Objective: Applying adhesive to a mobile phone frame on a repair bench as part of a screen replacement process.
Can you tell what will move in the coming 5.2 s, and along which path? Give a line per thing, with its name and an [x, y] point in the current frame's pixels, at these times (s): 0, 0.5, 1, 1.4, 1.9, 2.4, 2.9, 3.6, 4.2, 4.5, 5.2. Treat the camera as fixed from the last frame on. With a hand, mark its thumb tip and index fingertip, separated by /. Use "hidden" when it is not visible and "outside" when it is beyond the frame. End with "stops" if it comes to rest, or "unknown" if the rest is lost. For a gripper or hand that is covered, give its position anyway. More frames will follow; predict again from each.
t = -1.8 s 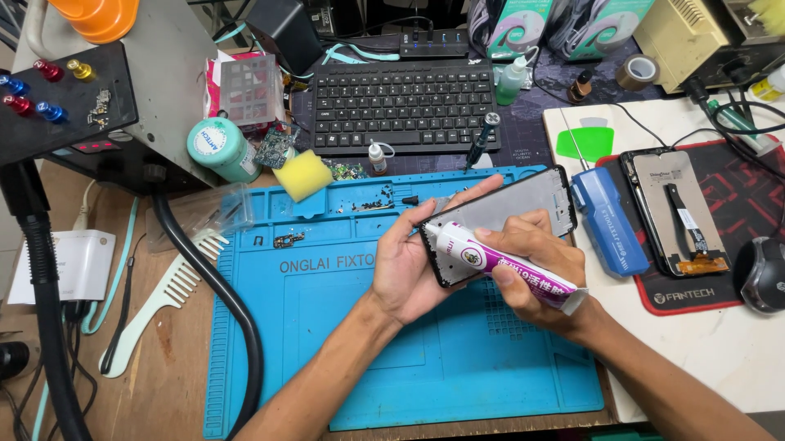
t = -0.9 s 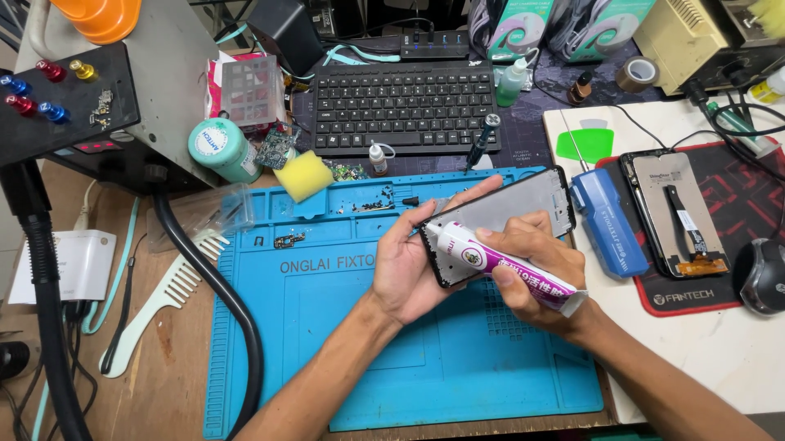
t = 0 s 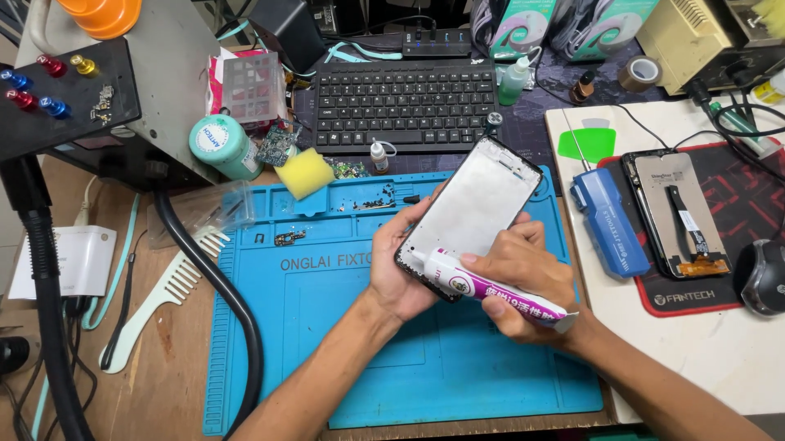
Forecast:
purple and white glue tube: [493, 293] [489, 294] [493, 293] [494, 291] [495, 288] [495, 287] [499, 284] stops
left hand: [427, 197]/[458, 178] [435, 194]/[469, 188] [435, 194]/[470, 189] [437, 192]/[474, 189] [436, 194]/[473, 190] [436, 198]/[468, 186] [436, 199]/[465, 185] [440, 203]/[468, 185] [440, 202]/[470, 183] [440, 202]/[469, 185] [444, 201]/[476, 189]
right hand: [484, 296]/[465, 266] [479, 296]/[459, 265] [480, 291]/[459, 260] [481, 290]/[462, 260] [483, 286]/[465, 258] [483, 284]/[465, 256] [486, 281]/[468, 254] stops

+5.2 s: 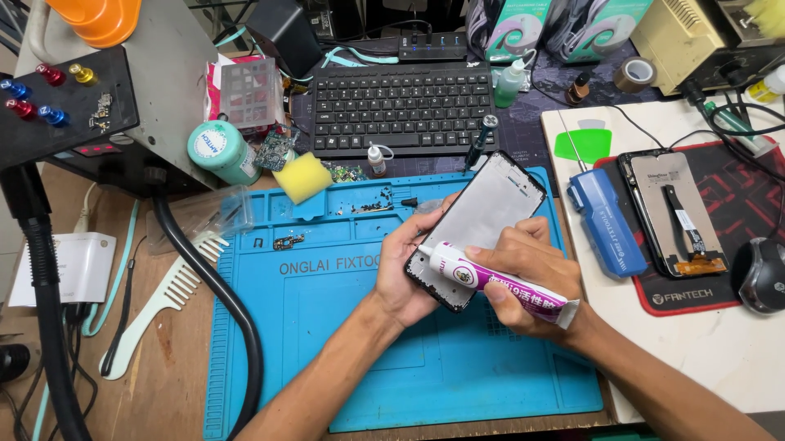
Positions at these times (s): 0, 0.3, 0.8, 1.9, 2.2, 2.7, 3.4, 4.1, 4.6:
purple and white glue tube: [498, 285] [497, 285] [497, 286] [497, 286] [507, 283] [505, 285] [505, 281] [508, 275] [592, 218]
left hand: [440, 202]/[472, 190] [441, 203]/[473, 188] [439, 201]/[475, 190] [439, 197]/[477, 193] [438, 200]/[472, 190] [437, 196]/[471, 190] [438, 201]/[469, 187] [438, 206]/[468, 189] [439, 210]/[504, 204]
right hand: [486, 280]/[467, 254] [487, 281]/[468, 254] [487, 280]/[468, 253] [487, 281]/[468, 255] [500, 278]/[480, 250] [495, 280]/[477, 253] [494, 277]/[476, 252] [499, 271]/[482, 246] [589, 209]/[577, 185]

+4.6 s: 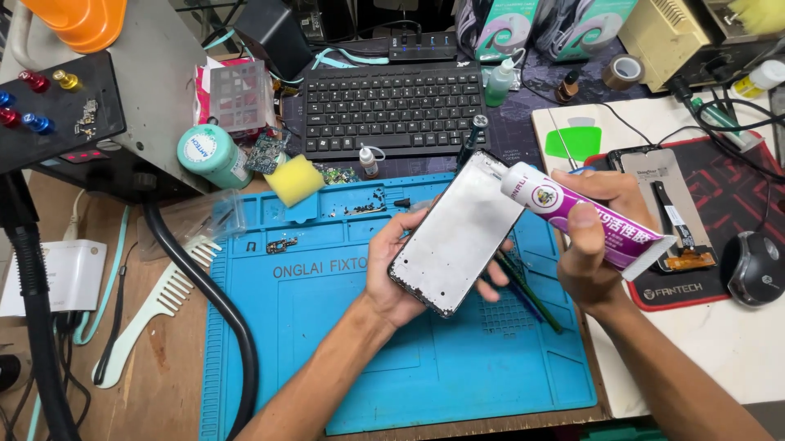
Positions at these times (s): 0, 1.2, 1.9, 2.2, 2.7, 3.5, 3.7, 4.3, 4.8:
black and silver phone frame: [457, 233] [456, 259] [456, 262] stops
purple and white glue tube: [583, 216] [572, 222] [559, 230] [559, 230] [560, 231] [555, 234] stops
left hand: [431, 210]/[496, 203] [441, 209]/[480, 195] [436, 208]/[499, 237] stops
right hand: [579, 206]/[567, 182] [570, 213]/[559, 190] [560, 219]/[547, 197] [559, 222]/[545, 199] [559, 221]/[541, 200] [553, 222]/[536, 203] [548, 225]/[532, 205] stops

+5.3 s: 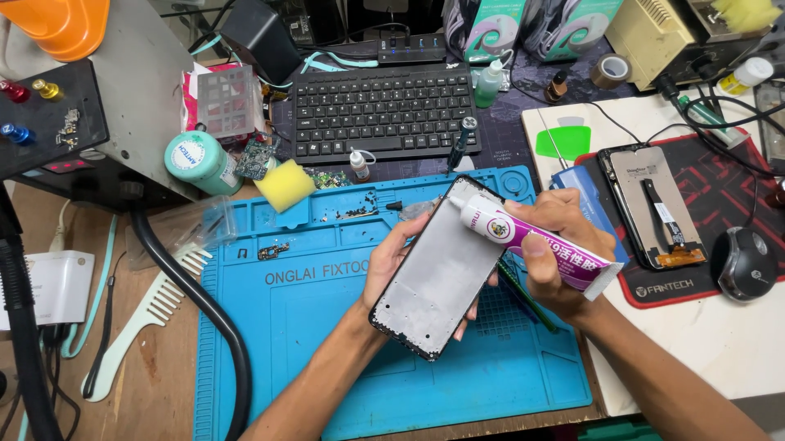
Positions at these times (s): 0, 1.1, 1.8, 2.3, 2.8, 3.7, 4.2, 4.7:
purple and white glue tube: [534, 244] [529, 248] [491, 298] [487, 304] [484, 301] [482, 306] [484, 302] [486, 299]
left hand: [427, 216]/[491, 243] [430, 214]/[489, 245] [427, 209]/[468, 219] stops
right hand: [531, 235]/[515, 213] [525, 242]/[509, 219] [482, 299]/[459, 266] [479, 301]/[454, 271] [475, 300]/[451, 269] [472, 304]/[448, 274] [474, 298]/[452, 268] [478, 296]/[454, 266]

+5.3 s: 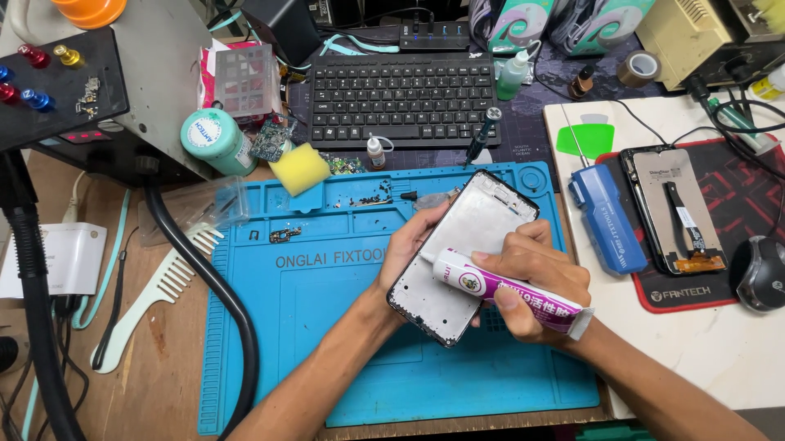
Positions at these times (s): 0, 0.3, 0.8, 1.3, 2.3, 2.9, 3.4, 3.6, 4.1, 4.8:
purple and white glue tube: [505, 292] [507, 289] [507, 288] [508, 285] [509, 284] [513, 281] [518, 272] [517, 274] [529, 262] [566, 231]
left hand: [459, 205]/[493, 218] [458, 206]/[494, 219] [456, 206]/[494, 220] [457, 206]/[497, 221] [454, 205]/[496, 225] [455, 209]/[496, 228] [452, 207]/[495, 235] [451, 207]/[494, 236] [454, 209]/[494, 236] [451, 207]/[504, 232]
right hand: [499, 288]/[475, 258] [500, 284]/[477, 256] [502, 280]/[479, 252] [500, 279]/[479, 251] [504, 275]/[483, 248] [506, 272]/[486, 247] [517, 265]/[497, 242] [518, 266]/[497, 241] [528, 253]/[508, 230] [566, 212]/[550, 201]

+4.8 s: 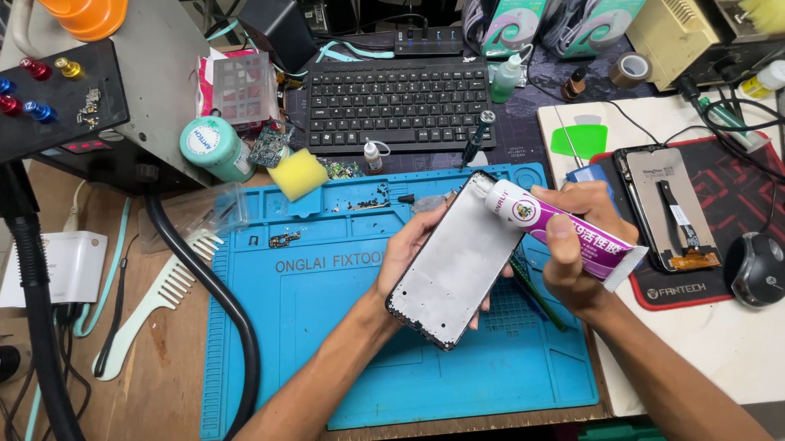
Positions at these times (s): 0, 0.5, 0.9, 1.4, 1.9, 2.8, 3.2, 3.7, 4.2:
purple and white glue tube: [561, 229] [572, 236] [552, 244] [545, 245] [544, 244] [538, 249] stops
right hand: [561, 210]/[545, 200] [567, 225]/[552, 203] [547, 233]/[529, 208] [540, 234]/[524, 213] [540, 234]/[522, 212] [536, 240]/[520, 217] [535, 241]/[519, 219] [539, 237]/[522, 215] [534, 242]/[517, 220]

